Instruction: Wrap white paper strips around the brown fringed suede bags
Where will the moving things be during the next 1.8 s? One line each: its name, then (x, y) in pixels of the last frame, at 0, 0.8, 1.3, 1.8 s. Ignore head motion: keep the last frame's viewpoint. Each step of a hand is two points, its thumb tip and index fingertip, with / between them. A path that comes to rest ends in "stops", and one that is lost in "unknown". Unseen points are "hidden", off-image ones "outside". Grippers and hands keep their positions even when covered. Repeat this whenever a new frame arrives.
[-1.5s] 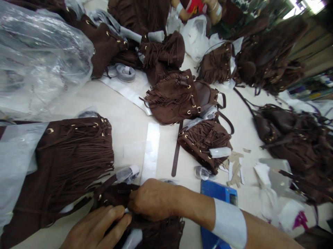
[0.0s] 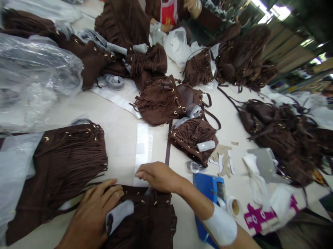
brown fringed suede bucket bag: (140, 220) (120, 241) (128, 245) (138, 233)
left hand: (112, 210)/(125, 196) outside outside outside
right hand: (139, 181)/(137, 183) (159, 228)/(164, 214) (169, 230)/(168, 211) (176, 217)/(175, 202)

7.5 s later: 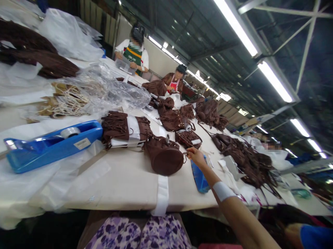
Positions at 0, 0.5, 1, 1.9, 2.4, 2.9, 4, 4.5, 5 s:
brown fringed suede bucket bag: (165, 155) (166, 155) (179, 153) (176, 152) (176, 152) (174, 152) (170, 154) stops
folded white paper sheet: hidden hidden (173, 184) (171, 178) (176, 174) (178, 176) (178, 176) (178, 176) (177, 183)
right hand: (188, 153)/(186, 151) (182, 168)/(182, 165) (196, 168)/(194, 162) (182, 180)/(183, 179) (185, 167)/(187, 163) (181, 166)/(182, 164) (179, 165)/(184, 168) (183, 173)/(187, 166) (181, 190)/(183, 181)

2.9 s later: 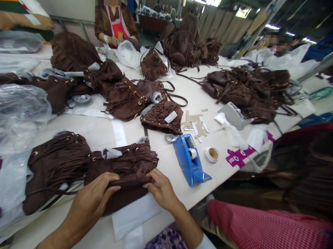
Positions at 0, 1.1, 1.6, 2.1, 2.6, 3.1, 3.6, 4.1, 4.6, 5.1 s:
brown fringed suede bucket bag: (124, 174) (122, 177) (122, 178) (120, 181) (120, 180) (118, 170) (122, 167) (122, 172) (123, 176) (123, 176)
folded white paper sheet: (136, 214) (136, 214) (136, 214) (139, 227) (126, 245) (124, 198) (126, 197) (125, 205) (125, 205) hidden
left hand: (119, 187)/(119, 182) (104, 173)/(119, 168) (113, 188)/(119, 169) (113, 198)/(118, 169) (112, 199)/(118, 171) (105, 201)/(118, 173) (115, 189)/(123, 175) (112, 192)/(127, 183) (105, 206)/(130, 189) (124, 209)/(130, 192)
right hand: (147, 184)/(146, 182) (146, 182)/(154, 182) (153, 193)/(158, 177) (155, 221)/(156, 204) (148, 225)/(148, 218) (140, 185)/(139, 183) (139, 184)/(142, 182) (140, 184)/(134, 183) (147, 203)/(136, 194) (142, 201)/(138, 190)

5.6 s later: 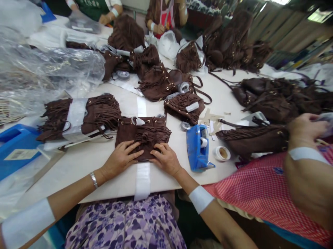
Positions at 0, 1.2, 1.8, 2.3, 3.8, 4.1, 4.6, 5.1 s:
left hand: (137, 160)/(143, 152) (148, 158)/(156, 148) (149, 143)/(160, 131) (113, 140)/(118, 135) (117, 110)/(124, 106) (118, 113)/(120, 117) (142, 100)/(140, 95) unknown
right hand: (151, 160)/(151, 153) (153, 159)/(150, 154) (154, 159)/(150, 153) (156, 159)/(151, 154) (148, 141)/(148, 131) unknown

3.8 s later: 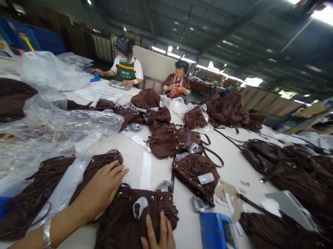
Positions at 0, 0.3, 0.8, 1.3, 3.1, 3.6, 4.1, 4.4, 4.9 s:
left hand: (118, 183)/(128, 176) (119, 182)/(119, 185) (149, 158)/(148, 152) unknown

